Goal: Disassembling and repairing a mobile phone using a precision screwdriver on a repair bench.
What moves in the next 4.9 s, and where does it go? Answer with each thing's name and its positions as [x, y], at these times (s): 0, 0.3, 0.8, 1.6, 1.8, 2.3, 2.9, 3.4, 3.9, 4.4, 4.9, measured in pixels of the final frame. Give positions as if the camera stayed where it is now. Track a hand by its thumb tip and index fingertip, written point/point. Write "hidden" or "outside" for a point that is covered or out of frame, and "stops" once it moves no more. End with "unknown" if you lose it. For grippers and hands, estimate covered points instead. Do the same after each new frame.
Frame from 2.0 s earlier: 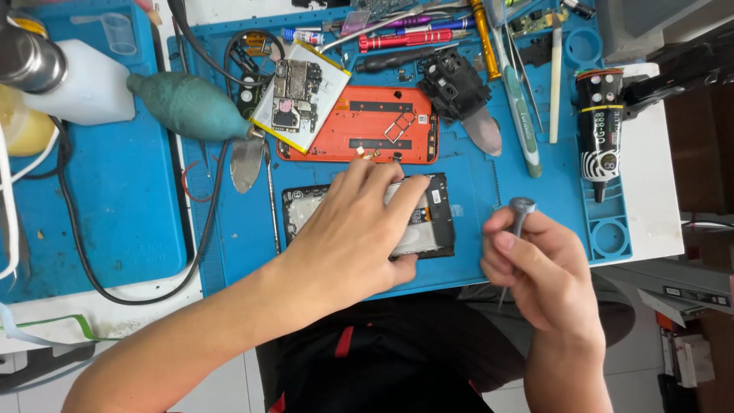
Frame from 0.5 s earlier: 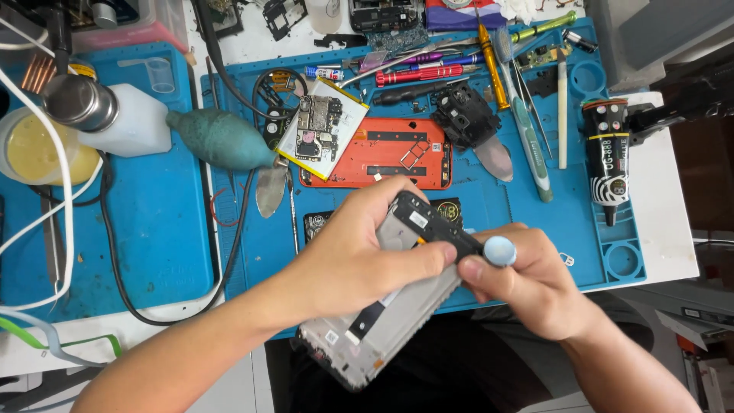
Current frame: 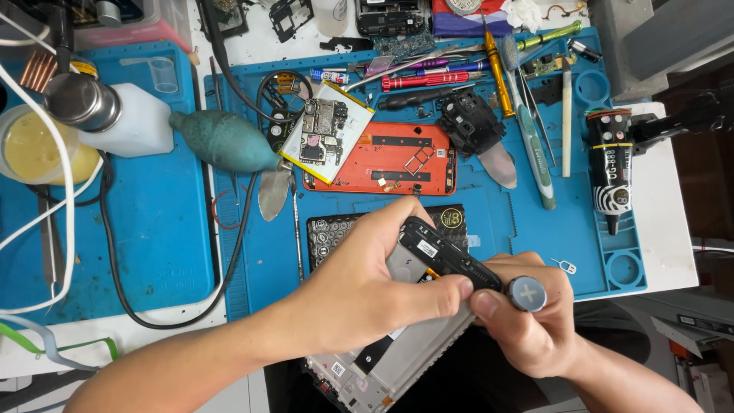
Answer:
grey phone frame with display: [399, 321] [393, 321] [393, 325] [417, 316] [418, 317] [386, 324] [394, 326] [389, 323] [410, 325] [413, 320] [369, 260]
grey-blue precision screwdriver: [524, 296] [513, 276] [500, 271] [507, 189] [489, 189] [492, 208] stops
black speaker cover with white label: [450, 255] [441, 244] [439, 249] [421, 231] [421, 230] [430, 250] [435, 251] [420, 243] [430, 244] [427, 241] [428, 234]
left hand: [466, 285]/[437, 260] [456, 267]/[443, 246] [447, 260]/[452, 241] [403, 231]/[383, 243] [404, 228]/[383, 242] [429, 253]/[418, 254] [447, 275]/[440, 255] [434, 264]/[438, 238] [399, 249]/[408, 254] [396, 262]/[422, 239] [402, 226]/[411, 210]
right hand: [477, 291]/[511, 321] [469, 279]/[493, 324] [493, 289]/[486, 324] [506, 203]/[500, 168] [488, 198]/[490, 184] [458, 282]/[471, 306] [465, 280]/[493, 298] [454, 266]/[480, 295] [477, 250]/[482, 293] [474, 247]/[484, 290] [490, 230]/[488, 197]

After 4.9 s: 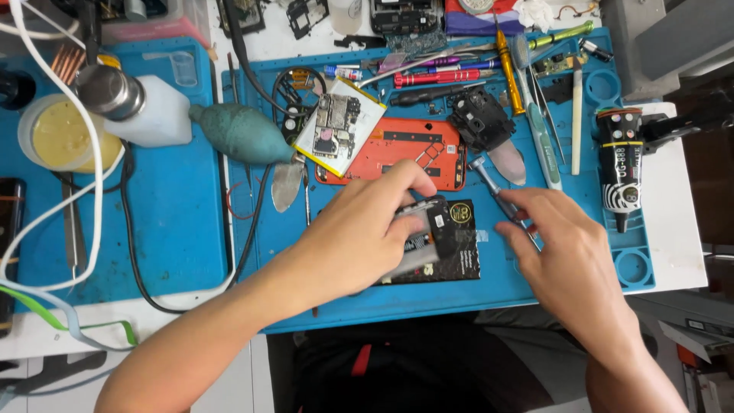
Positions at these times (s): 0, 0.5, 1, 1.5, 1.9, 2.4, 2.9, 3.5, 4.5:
grey-blue precision screwdriver: [505, 203] [574, 213] [525, 264] [523, 261] [527, 262] [513, 270] [499, 272] [508, 265] [498, 272]
black speaker cover with white label: [443, 226] [449, 241] stops
left hand: [417, 217]/[427, 202] [421, 225]/[430, 209] [441, 277]/[445, 214] [441, 277]/[445, 213] [442, 277]/[447, 212] [444, 278]/[449, 213] [448, 262]/[447, 213] [442, 277]/[445, 212] [439, 277]/[442, 213]
right hand: [503, 225]/[502, 193] [556, 235]/[655, 158] [502, 278]/[579, 256] [501, 275]/[576, 252] [505, 279]/[579, 258] [506, 307]/[542, 277] [476, 332]/[517, 294] [507, 269]/[543, 269] [513, 293]/[538, 280]

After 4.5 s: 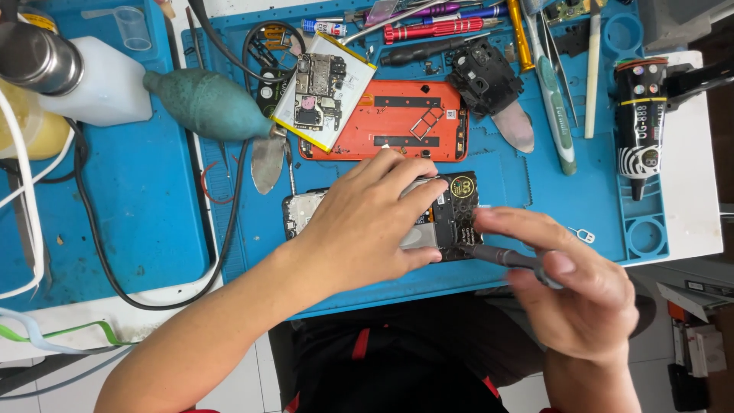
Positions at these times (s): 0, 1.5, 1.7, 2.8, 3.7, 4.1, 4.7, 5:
grey-blue precision screwdriver: [505, 257] [462, 187] [462, 175] [462, 170] [479, 176] [500, 168] [501, 146] [492, 163]
left hand: [436, 257]/[437, 187] [423, 185]/[415, 182] [390, 148]/[391, 139] [421, 187]/[421, 174] [425, 189]/[429, 178] [434, 207]/[436, 187] [391, 150]/[380, 150] [419, 186]/[406, 159]
right hand: [519, 275]/[551, 264] [447, 202]/[480, 182] [459, 197]/[479, 159] [428, 214]/[465, 147] [489, 188]/[508, 153] [483, 192]/[555, 137] [483, 169]/[544, 115] [456, 186]/[522, 138]

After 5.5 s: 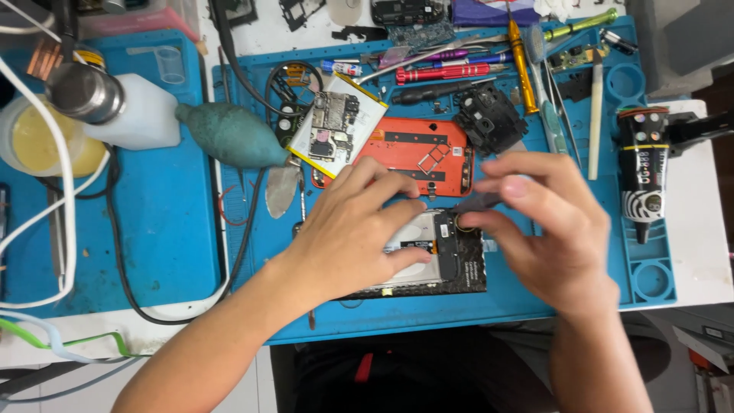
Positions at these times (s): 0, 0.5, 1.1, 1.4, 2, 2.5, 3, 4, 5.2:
grey-blue precision screwdriver: [482, 201] [476, 207] [486, 205] [499, 194] [514, 197] [539, 177] [515, 203] stops
left hand: [430, 259]/[421, 208] [433, 259]/[426, 210] [431, 258]/[424, 208] [431, 257]/[424, 207] [434, 262]/[427, 212] [394, 173]/[380, 172] [434, 261]/[407, 229] [415, 275]/[399, 241] [436, 244]/[447, 212]
right hand: [466, 211]/[509, 189] [451, 226]/[491, 195] [509, 199]/[510, 192] [513, 205]/[537, 173] [495, 210]/[556, 184] [526, 196]/[578, 152] [447, 254]/[461, 228] [477, 260]/[473, 239] [466, 254]/[451, 243]

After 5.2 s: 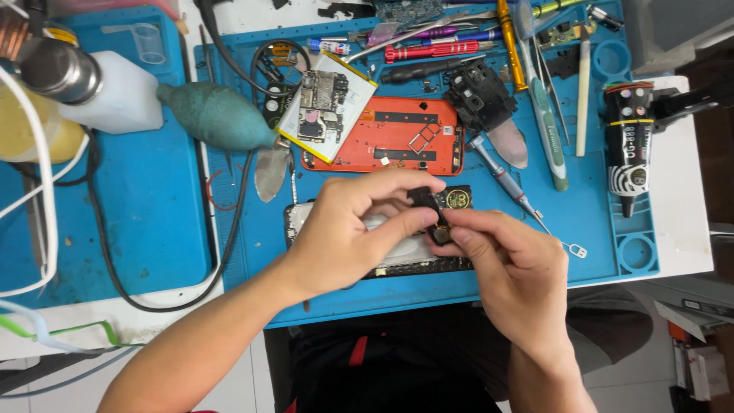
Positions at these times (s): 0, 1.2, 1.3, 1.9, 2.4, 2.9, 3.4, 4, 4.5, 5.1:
black speaker cover with white label: [431, 216] [444, 225] [445, 224] [444, 220] [443, 215] [442, 216] [445, 221] [442, 225] [439, 229] [447, 228]
left hand: [432, 219]/[442, 187] [413, 196]/[416, 158] [420, 202]/[428, 181] [427, 207]/[434, 192] [451, 233]/[431, 193] [439, 228]/[434, 194] [441, 222]/[438, 201] [437, 242]/[442, 199] [433, 242]/[440, 203] [432, 268]/[437, 197]
right hand: [461, 229]/[446, 218] [469, 237]/[466, 213] [467, 243]/[470, 225] [444, 253]/[452, 233] [434, 265]/[443, 241] [434, 264]/[444, 243] [440, 255]/[448, 252] [417, 268]/[448, 246] [413, 274]/[441, 241] [447, 251]/[457, 223]

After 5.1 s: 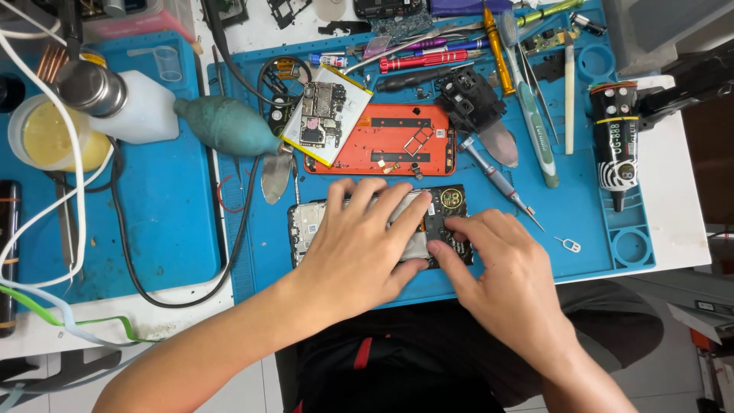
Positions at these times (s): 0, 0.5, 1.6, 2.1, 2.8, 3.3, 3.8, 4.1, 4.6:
grey phone frame with display: [367, 232] [383, 233] [376, 283] [384, 289] [390, 297] [388, 298] [395, 300] [392, 300] [415, 236]
black speaker cover with white label: [435, 225] [449, 228] [442, 274] [448, 272] [451, 246] [450, 245] [451, 243] [447, 240] [484, 208]
left hand: [423, 264]/[424, 195] [448, 260]/[431, 166] [434, 260]/[442, 257] [435, 263]/[459, 259] [434, 241]/[403, 268] [438, 248]/[456, 240] [441, 254]/[438, 242] [437, 240]/[439, 229] [442, 298]/[421, 160]
right hand: [435, 246]/[445, 221] [453, 252]/[459, 275] [448, 287]/[472, 313] [461, 284]/[489, 311] [462, 255]/[476, 286] [471, 249]/[475, 282] [466, 269]/[499, 301] [512, 258]/[469, 300] [504, 240]/[474, 272]

